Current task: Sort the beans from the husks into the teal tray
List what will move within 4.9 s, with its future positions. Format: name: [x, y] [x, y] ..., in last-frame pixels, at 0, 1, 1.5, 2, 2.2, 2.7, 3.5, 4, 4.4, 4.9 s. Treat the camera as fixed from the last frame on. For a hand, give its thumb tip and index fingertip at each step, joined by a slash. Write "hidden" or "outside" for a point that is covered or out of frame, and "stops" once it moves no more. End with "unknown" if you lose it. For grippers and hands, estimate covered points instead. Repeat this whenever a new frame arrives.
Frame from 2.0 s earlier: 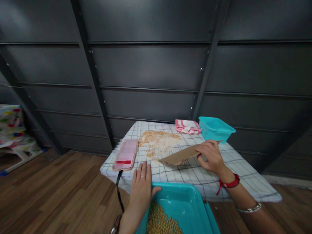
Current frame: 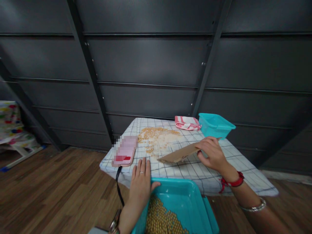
brown cardboard sheet: [184, 152] [186, 153] [186, 154] [185, 156] [182, 155] [187, 156] [190, 159] [191, 163] [194, 158] [196, 163]
right hand: [200, 150]/[194, 149] [203, 150]/[197, 150] [201, 150]/[197, 150] [202, 151]/[196, 151] [198, 152]/[191, 151] [204, 151]/[198, 151] [206, 156]/[198, 154] [209, 161]/[200, 159] [211, 157]/[204, 155] [212, 159]/[205, 159]

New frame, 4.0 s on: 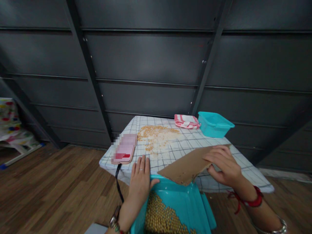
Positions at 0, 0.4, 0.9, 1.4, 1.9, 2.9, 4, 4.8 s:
brown cardboard sheet: [191, 164] [194, 158] [196, 163] [195, 164] [195, 164] [199, 169] [203, 167] [207, 164]
right hand: [210, 161]/[201, 160] [211, 157]/[204, 156] [213, 160]/[206, 160] [212, 160]/[207, 160] [213, 160]/[207, 160] [215, 165]/[208, 166] [217, 164]/[210, 165] [221, 162]/[214, 163]

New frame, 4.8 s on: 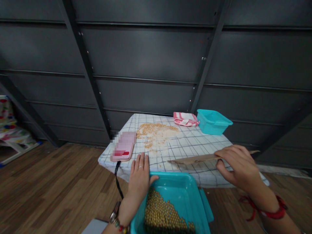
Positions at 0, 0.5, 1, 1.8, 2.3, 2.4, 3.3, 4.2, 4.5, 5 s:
brown cardboard sheet: [207, 158] [207, 164] [210, 161] [207, 173] [197, 160] [197, 162] [199, 166] [199, 156] [198, 162] [197, 149]
right hand: [220, 156]/[214, 157] [221, 161]/[215, 161] [228, 160]/[222, 159] [229, 169]/[221, 168] [209, 159]/[203, 159] [212, 160]/[205, 160] [215, 167]/[205, 166] [210, 159]/[205, 159] [210, 164]/[204, 164] [206, 152]/[201, 151]

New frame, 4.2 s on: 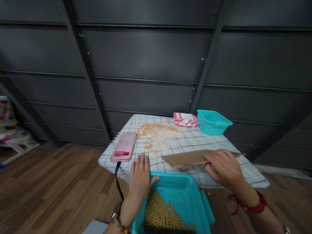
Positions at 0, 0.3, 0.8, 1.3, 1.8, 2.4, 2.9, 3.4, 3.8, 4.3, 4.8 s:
brown cardboard sheet: [197, 157] [196, 162] [196, 150] [192, 143] [184, 125] [176, 133] [175, 136] [176, 136] [173, 137] [163, 137] [154, 142]
left hand: [157, 174]/[148, 155] [156, 174]/[147, 155] [157, 176]/[147, 156] [156, 175]/[148, 156] [158, 175]/[149, 156] [164, 174]/[154, 156] [166, 174]/[155, 155] [164, 176]/[155, 155] [161, 175]/[151, 156] [155, 174]/[147, 157] [154, 177]/[145, 161]
right hand: [208, 160]/[203, 160] [208, 165]/[202, 165] [205, 152]/[200, 152] [199, 146]/[196, 147] [194, 124]/[189, 123] [185, 133]/[180, 132] [185, 135]/[179, 135] [188, 134]/[182, 134] [186, 134]/[181, 134] [174, 132]/[169, 133] [164, 135]/[160, 136]

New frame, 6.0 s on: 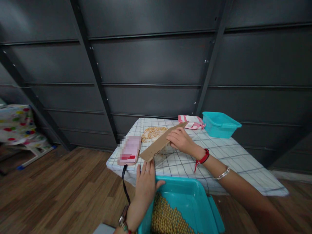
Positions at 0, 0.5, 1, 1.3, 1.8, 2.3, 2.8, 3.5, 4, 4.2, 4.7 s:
brown cardboard sheet: [161, 142] [161, 139] [160, 141] [164, 139] [165, 139] [163, 142] [162, 141] [169, 140] [171, 140] [164, 141] [161, 141]
right hand: [170, 140]/[166, 140] [168, 138]/[165, 138] [168, 140]/[164, 140] [172, 139]/[167, 139] [172, 139]/[168, 139] [172, 141]/[167, 142] [171, 140]/[167, 141] [178, 139]/[172, 139] [180, 139]/[174, 138] [175, 139]/[169, 139] [172, 140]/[167, 139]

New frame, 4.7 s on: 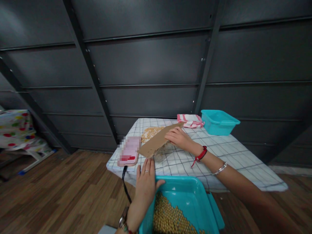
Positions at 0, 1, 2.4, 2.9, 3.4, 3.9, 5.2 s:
brown cardboard sheet: [158, 140] [159, 141] [162, 139] [162, 138] [167, 139] [169, 141] [180, 145]
right hand: [169, 139]/[164, 138] [169, 140]/[164, 139] [171, 138]/[167, 137] [170, 138]/[166, 138] [178, 138]/[173, 137] [181, 139]/[173, 140] [192, 145]/[185, 144]

